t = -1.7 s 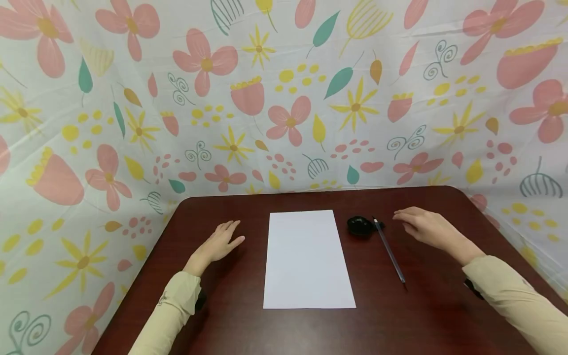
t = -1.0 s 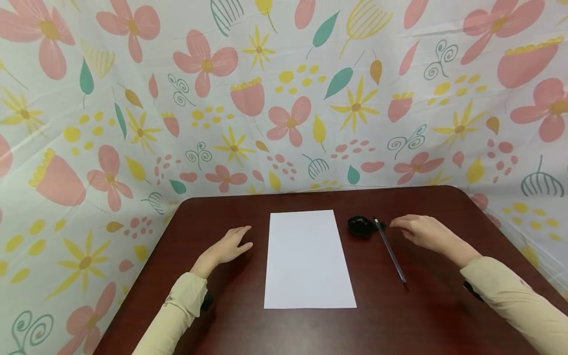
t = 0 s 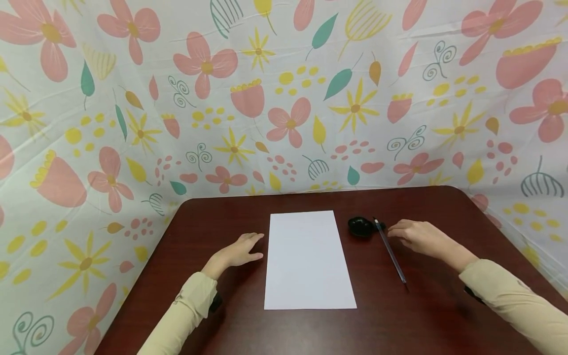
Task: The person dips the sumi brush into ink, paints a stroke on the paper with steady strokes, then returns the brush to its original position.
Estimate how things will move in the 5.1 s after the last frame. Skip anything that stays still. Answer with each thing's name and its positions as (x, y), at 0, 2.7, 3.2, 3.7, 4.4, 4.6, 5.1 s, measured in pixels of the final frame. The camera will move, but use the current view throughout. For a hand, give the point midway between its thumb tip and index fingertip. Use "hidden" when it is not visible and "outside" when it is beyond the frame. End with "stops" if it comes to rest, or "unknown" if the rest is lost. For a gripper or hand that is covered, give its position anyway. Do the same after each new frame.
slim gray sumi brush: (390, 252) hidden hidden (378, 235) (372, 228) (373, 227) (373, 221)
left hand: (272, 245) (282, 256) stops

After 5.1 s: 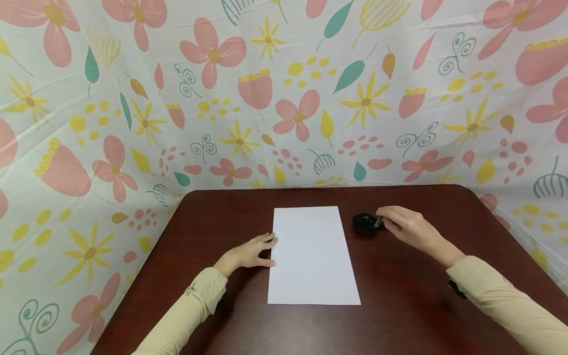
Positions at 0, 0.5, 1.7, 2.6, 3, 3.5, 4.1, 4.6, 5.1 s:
slim gray sumi brush: (381, 219) (386, 208) (388, 201) (391, 198) (398, 194) (400, 193) (395, 191) (388, 188) (381, 190)
right hand: (388, 217) (393, 209) (390, 208) (394, 204) (404, 195) (407, 191) (402, 189) (395, 187) (387, 188)

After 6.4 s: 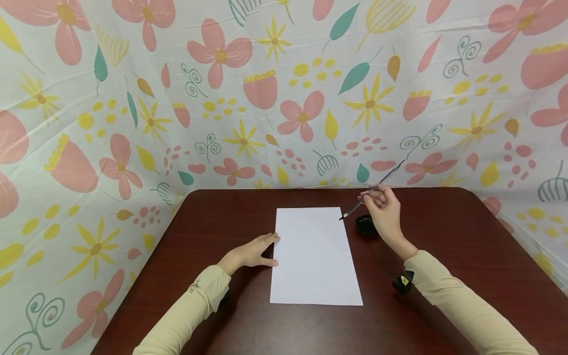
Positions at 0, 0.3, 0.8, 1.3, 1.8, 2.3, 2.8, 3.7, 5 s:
slim gray sumi brush: (370, 192) (368, 193) (363, 194) (357, 195) (351, 196) (346, 197) (339, 201) (330, 207) (320, 215)
right hand: (376, 192) (374, 193) (369, 194) (362, 195) (357, 197) (352, 198) (345, 202) (334, 210) (324, 216)

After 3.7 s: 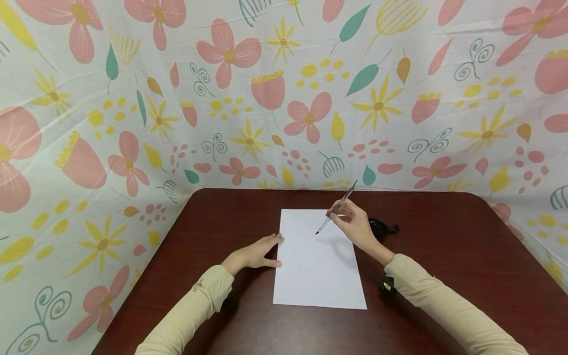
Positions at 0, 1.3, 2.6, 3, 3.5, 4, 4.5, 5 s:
slim gray sumi brush: (335, 209) (325, 217) (321, 223) (324, 220) (334, 218) (344, 217) stops
right hand: (340, 212) (330, 218) (327, 223) (329, 221) (339, 220) (349, 220) stops

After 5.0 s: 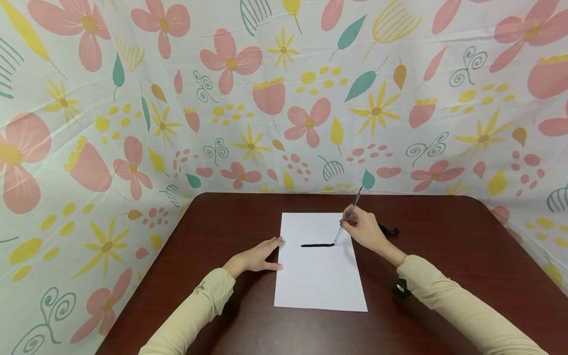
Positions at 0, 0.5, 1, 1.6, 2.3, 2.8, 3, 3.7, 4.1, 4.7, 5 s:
slim gray sumi brush: (347, 219) (348, 216) (352, 211) (356, 209) (360, 209) (361, 211) (361, 211) (361, 224) (362, 231) (366, 237) (369, 238)
right hand: (351, 220) (354, 215) (357, 213) (360, 213) (363, 211) (365, 213) (366, 214) (368, 224) (371, 231) (373, 237) (377, 238)

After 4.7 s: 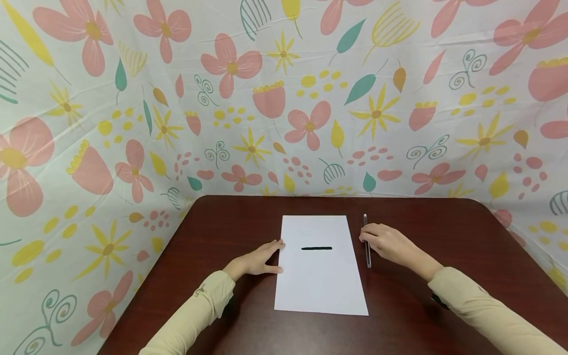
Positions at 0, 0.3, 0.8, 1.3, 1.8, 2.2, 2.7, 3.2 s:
slim gray sumi brush: (367, 240) (370, 241) (373, 242) (375, 243) (377, 243) (380, 244) (383, 244) (386, 244)
right hand: (374, 240) (377, 240) (380, 241) (382, 243) (387, 245) (390, 246) (393, 246) (397, 246)

